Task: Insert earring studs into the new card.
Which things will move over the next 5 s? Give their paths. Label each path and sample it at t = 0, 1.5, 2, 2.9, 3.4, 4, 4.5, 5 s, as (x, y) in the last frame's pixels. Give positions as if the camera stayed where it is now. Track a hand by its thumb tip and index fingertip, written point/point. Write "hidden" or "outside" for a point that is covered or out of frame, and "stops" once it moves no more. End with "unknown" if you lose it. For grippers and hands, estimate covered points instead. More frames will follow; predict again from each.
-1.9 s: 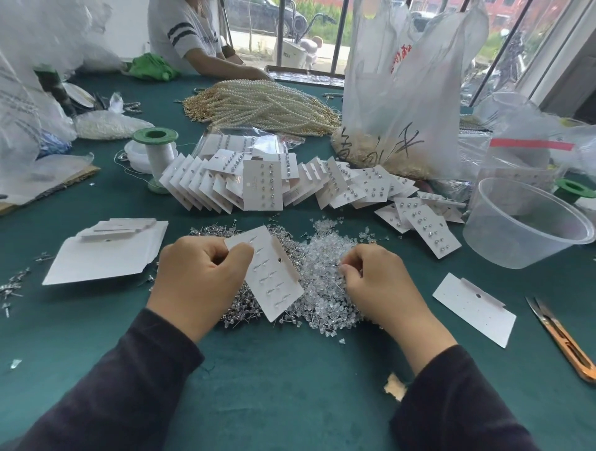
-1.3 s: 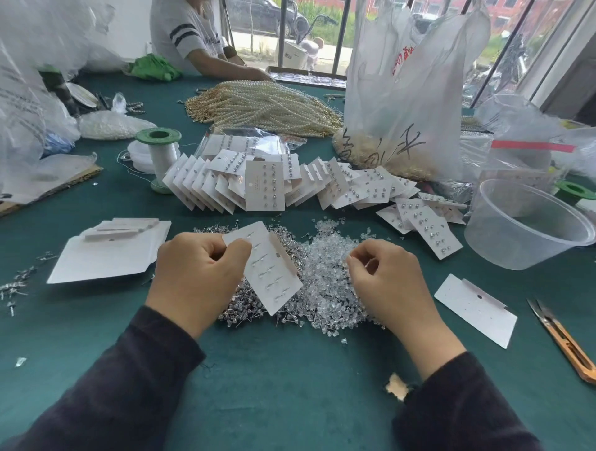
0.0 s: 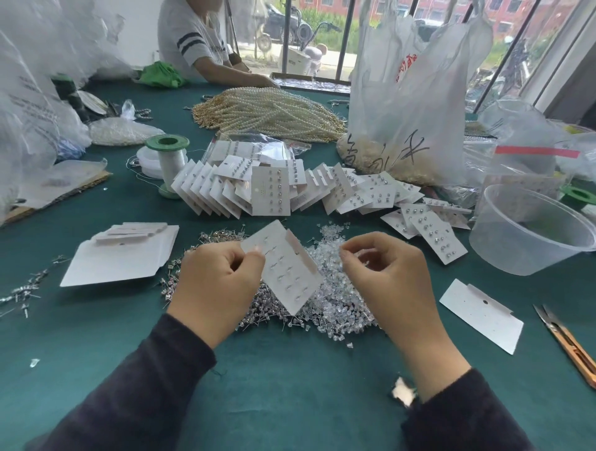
white earring display card with studs: (282, 266) (291, 262) (288, 258) (290, 268) (288, 276) (291, 266) (292, 269) (325, 266)
left hand: (259, 245)/(244, 273) (281, 258)/(264, 294) (280, 258)/(269, 293) (278, 257)/(261, 297) (275, 249)/(263, 292) (280, 258)/(270, 291) (281, 255)/(266, 295) (220, 249)/(216, 242)
right hand: (337, 250)/(335, 253) (292, 262)/(288, 271) (291, 264)/(287, 270) (291, 268)/(288, 271) (289, 270)/(283, 272) (290, 274)/(288, 278) (290, 271)/(286, 275) (331, 255)/(330, 254)

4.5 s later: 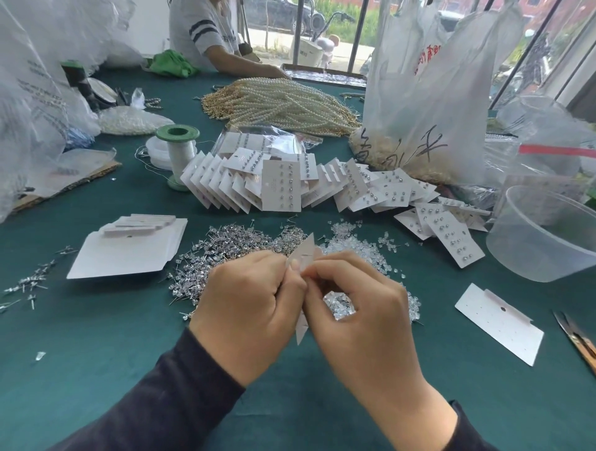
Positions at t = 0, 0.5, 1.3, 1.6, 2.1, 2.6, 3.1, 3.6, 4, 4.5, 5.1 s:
white earring display card with studs: (304, 270) (340, 269) (339, 276) (353, 281) (340, 296) (337, 297) (329, 280) (312, 262) (294, 240) (291, 240) (306, 238)
left hand: (294, 256)/(277, 296) (228, 244)/(225, 237) (219, 224)/(220, 230) (266, 239)/(257, 238) (310, 267)/(308, 252) (314, 271)/(321, 266) (323, 241)/(314, 278) (278, 254)/(280, 267) (258, 240)/(271, 252) (259, 248)/(279, 257) (276, 254)/(301, 257)
right hand: (302, 272)/(298, 276) (347, 257)/(346, 256) (343, 255)/(345, 253) (356, 257)/(332, 248) (342, 267)/(314, 261) (330, 279)/(316, 269) (320, 272)/(317, 275) (349, 276)/(340, 271) (350, 271)/(351, 276) (358, 263)/(360, 270) (355, 259)/(346, 255)

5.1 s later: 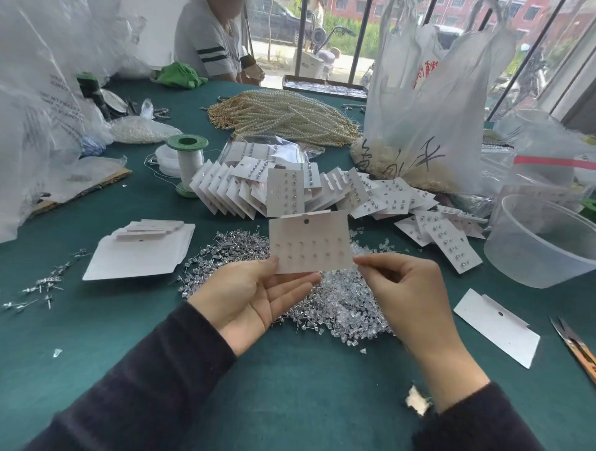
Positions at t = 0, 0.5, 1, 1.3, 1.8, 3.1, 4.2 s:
white earring display card with studs: (310, 243) (322, 263) (323, 264) (325, 266) (325, 276) (337, 268) (320, 236)
left hand: (282, 257)/(305, 261) (295, 259)/(303, 274) (301, 264)/(304, 281) (301, 266)/(305, 285) (301, 271)/(306, 292) (319, 257)/(317, 285) (293, 251)/(293, 244)
right hand: (357, 263)/(348, 259) (335, 254)/(334, 252) (318, 267)/(316, 267) (313, 272)/(310, 273) (312, 280)/(305, 279) (326, 268)/(322, 267) (393, 253)/(385, 249)

